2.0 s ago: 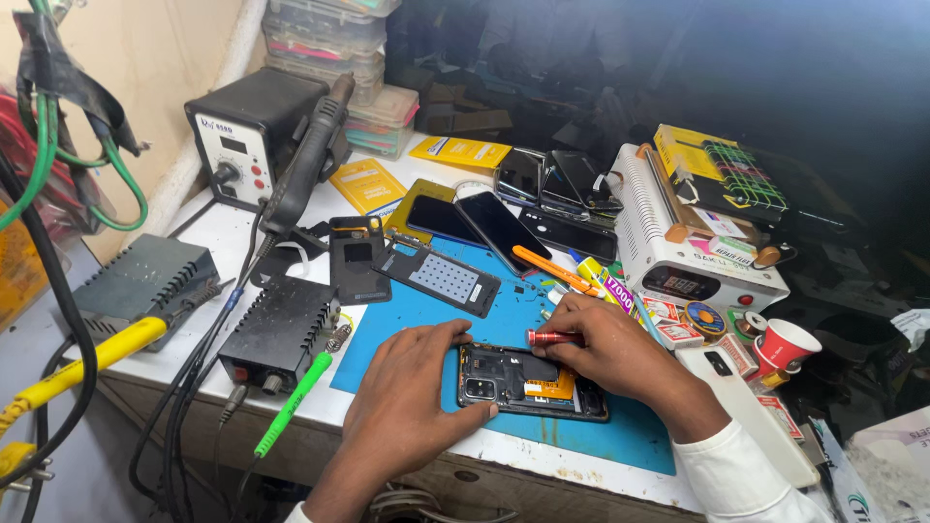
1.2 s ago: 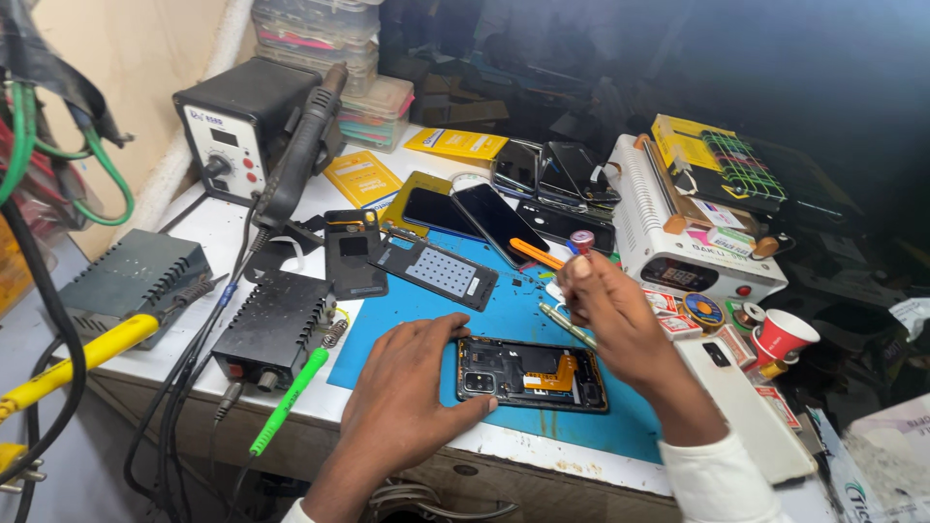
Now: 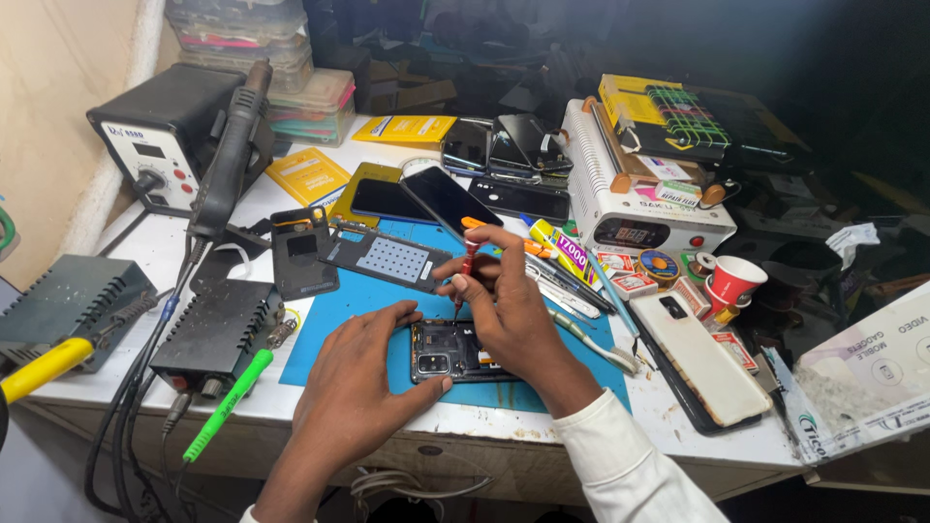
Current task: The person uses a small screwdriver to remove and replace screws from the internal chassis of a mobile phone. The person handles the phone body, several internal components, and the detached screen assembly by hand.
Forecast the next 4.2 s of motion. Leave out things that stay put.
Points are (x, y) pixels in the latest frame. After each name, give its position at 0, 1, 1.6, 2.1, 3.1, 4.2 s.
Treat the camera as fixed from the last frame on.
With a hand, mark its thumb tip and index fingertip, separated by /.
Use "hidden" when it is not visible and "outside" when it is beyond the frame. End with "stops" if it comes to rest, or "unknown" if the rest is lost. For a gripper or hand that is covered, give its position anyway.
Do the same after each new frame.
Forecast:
left hand: (442, 388)/(405, 304) (445, 388)/(414, 310) (368, 444)/(359, 377) (476, 267)/(455, 227) (603, 413)/(574, 276) (454, 326)/(451, 308)

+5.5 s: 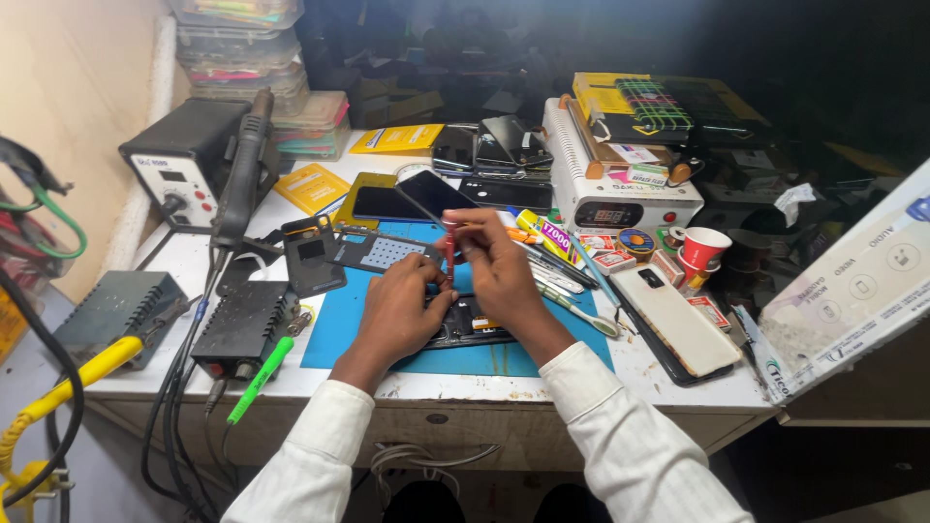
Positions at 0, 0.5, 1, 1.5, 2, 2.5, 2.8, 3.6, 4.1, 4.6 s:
small red screwdriver: (450, 254) (458, 247) (472, 242) (458, 251) (457, 255) (452, 259) stops
left hand: (453, 296)/(442, 289) (448, 295)/(444, 286) (420, 257)/(419, 259) (407, 271)/(401, 259) (400, 262)/(393, 253) (406, 258)/(402, 247) (403, 256)/(393, 244) (420, 279)/(416, 274) stops
right hand: (461, 241)/(449, 217) (451, 259)/(460, 216) (467, 244)/(486, 204) (448, 259)/(461, 220) (450, 259)/(458, 221) (440, 267)/(452, 230) (436, 279)/(447, 232) (447, 267)/(451, 225) (446, 267)/(451, 226) (440, 258)/(448, 227)

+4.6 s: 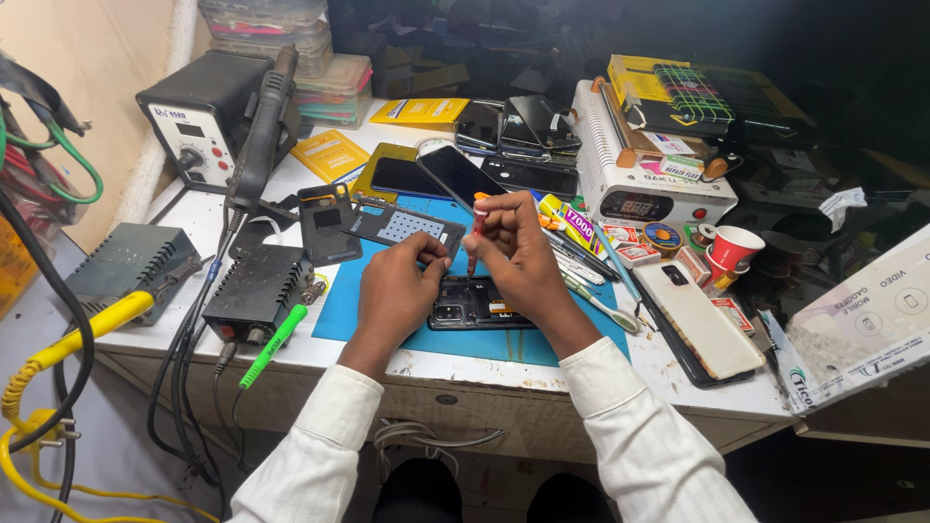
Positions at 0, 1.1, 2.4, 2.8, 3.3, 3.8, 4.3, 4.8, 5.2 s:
small red screwdriver: (475, 241) (481, 235) (507, 218) (507, 219) (508, 219) (501, 221) (478, 248) (476, 257) (477, 259)
left hand: (445, 264)/(442, 258) (459, 269)/(459, 266) (468, 283)/(466, 280) (462, 293)/(465, 276) (443, 253)/(442, 254) (450, 236)/(444, 251) (437, 228)/(441, 249) stops
right hand: (467, 239)/(478, 206) (477, 235)/(488, 202) (500, 217)/(524, 183) (497, 219)/(524, 183) (499, 217)/(523, 182) (492, 223)/(517, 186) (466, 255)/(484, 212) (467, 263)/(479, 219) (470, 264)/(479, 226)

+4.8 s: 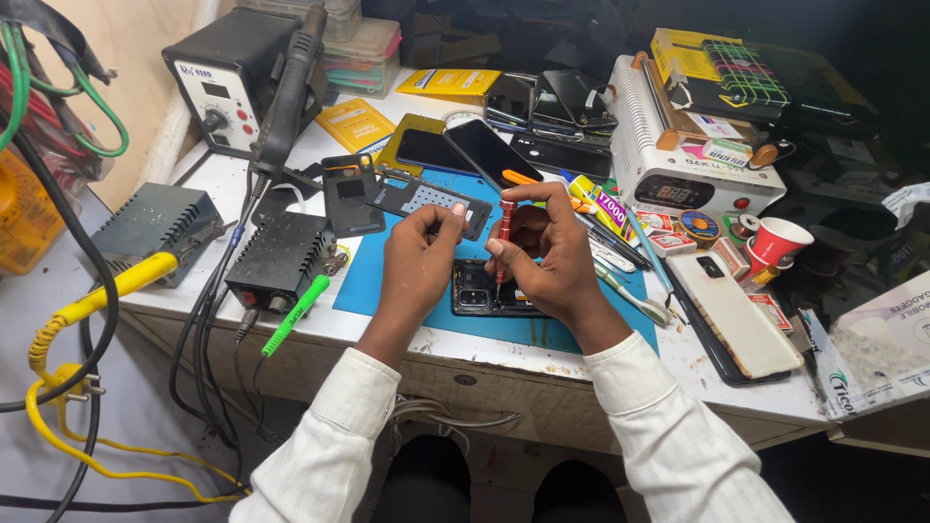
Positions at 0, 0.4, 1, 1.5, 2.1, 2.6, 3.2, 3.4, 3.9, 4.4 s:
small red screwdriver: (503, 240) (504, 242) (518, 253) (516, 252) (513, 248) (513, 253) (571, 240) (577, 244) (524, 267) (521, 267)
left hand: (461, 208)/(464, 234) (462, 208)/(465, 234) (464, 208)/(466, 234) (465, 213)/(467, 238) (464, 236)/(471, 234) (483, 301)/(490, 286) (480, 306)/(486, 297) (483, 306)/(485, 294) (486, 325)/(488, 280) (484, 322)/(489, 283)
right hand: (493, 246)/(508, 200) (495, 248)/(508, 207) (505, 265)/(531, 225) (507, 254)/(524, 221) (506, 251)/(523, 215) (519, 243)/(525, 220) (555, 239)/(601, 208) (568, 241)/(613, 209) (511, 274)/(544, 233) (511, 275)/(542, 236)

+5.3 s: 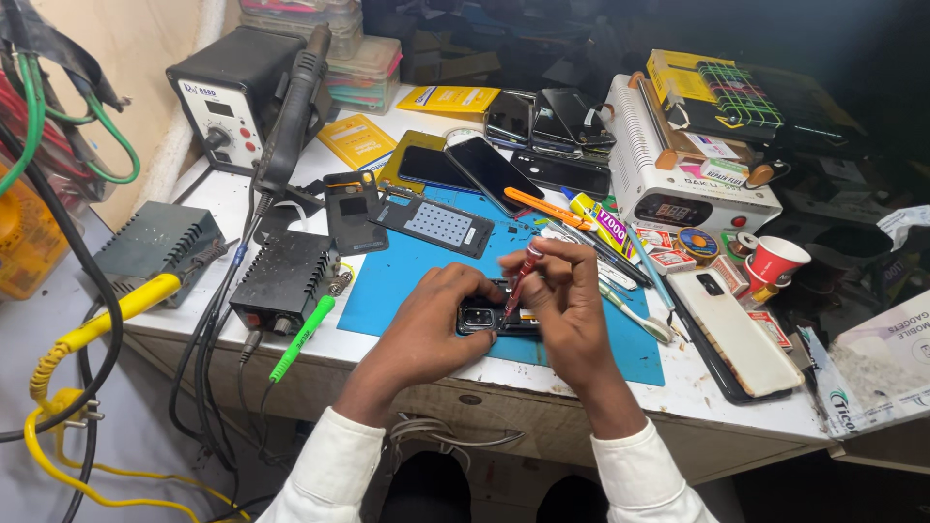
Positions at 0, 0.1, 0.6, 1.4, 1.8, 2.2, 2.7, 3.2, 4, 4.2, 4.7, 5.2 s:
small red screwdriver: (520, 283) (522, 285) (521, 287) (519, 285) (489, 279) (477, 281) (467, 285) (482, 282) (489, 281) (493, 273) (506, 262) (487, 257)
left hand: (487, 340)/(493, 303) (488, 339)/(493, 302) (467, 336)/(492, 280) (452, 288)/(463, 262) (453, 284)/(462, 262) (456, 279)/(462, 267) (444, 282)/(462, 269) (449, 284)/(460, 266) (447, 290)/(460, 267) stops
right hand: (527, 284)/(537, 249) (524, 281)/(545, 248) (539, 270)/(539, 249) (513, 282)/(542, 244) (483, 282)/(511, 246) (480, 285)/(493, 251) (478, 282)/(479, 258) (482, 274)/(500, 248) (499, 268)/(512, 244) (491, 269)/(516, 236) (506, 258)/(540, 236) (493, 254)/(512, 228)

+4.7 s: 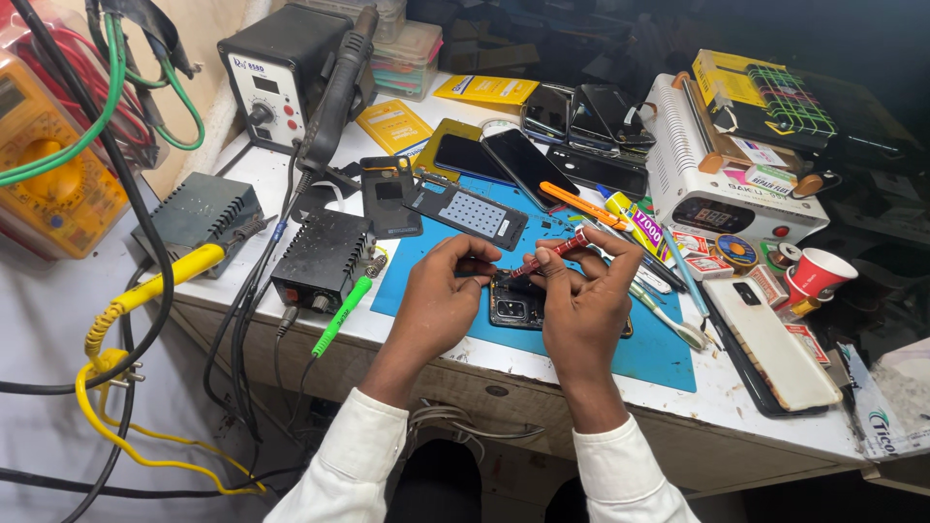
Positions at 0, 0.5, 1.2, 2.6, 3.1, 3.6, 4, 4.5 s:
small red screwdriver: (546, 257) (527, 251) (507, 237) (520, 236) (518, 239) (518, 241) (517, 238) (677, 275)
left hand: (478, 282)/(495, 259) (476, 280)/(495, 258) (477, 278)/(490, 251) (466, 264)/(470, 227) (475, 272)/(481, 237) (491, 282)/(492, 260) (496, 285)/(492, 266) (511, 281)/(499, 269)
right hand: (546, 252)/(583, 233) (534, 248)/(555, 223) (504, 238)/(517, 201) (540, 222)/(540, 198) (536, 229)/(537, 200) (540, 226)/(538, 202) (511, 242)/(537, 203) (664, 274)/(714, 241)

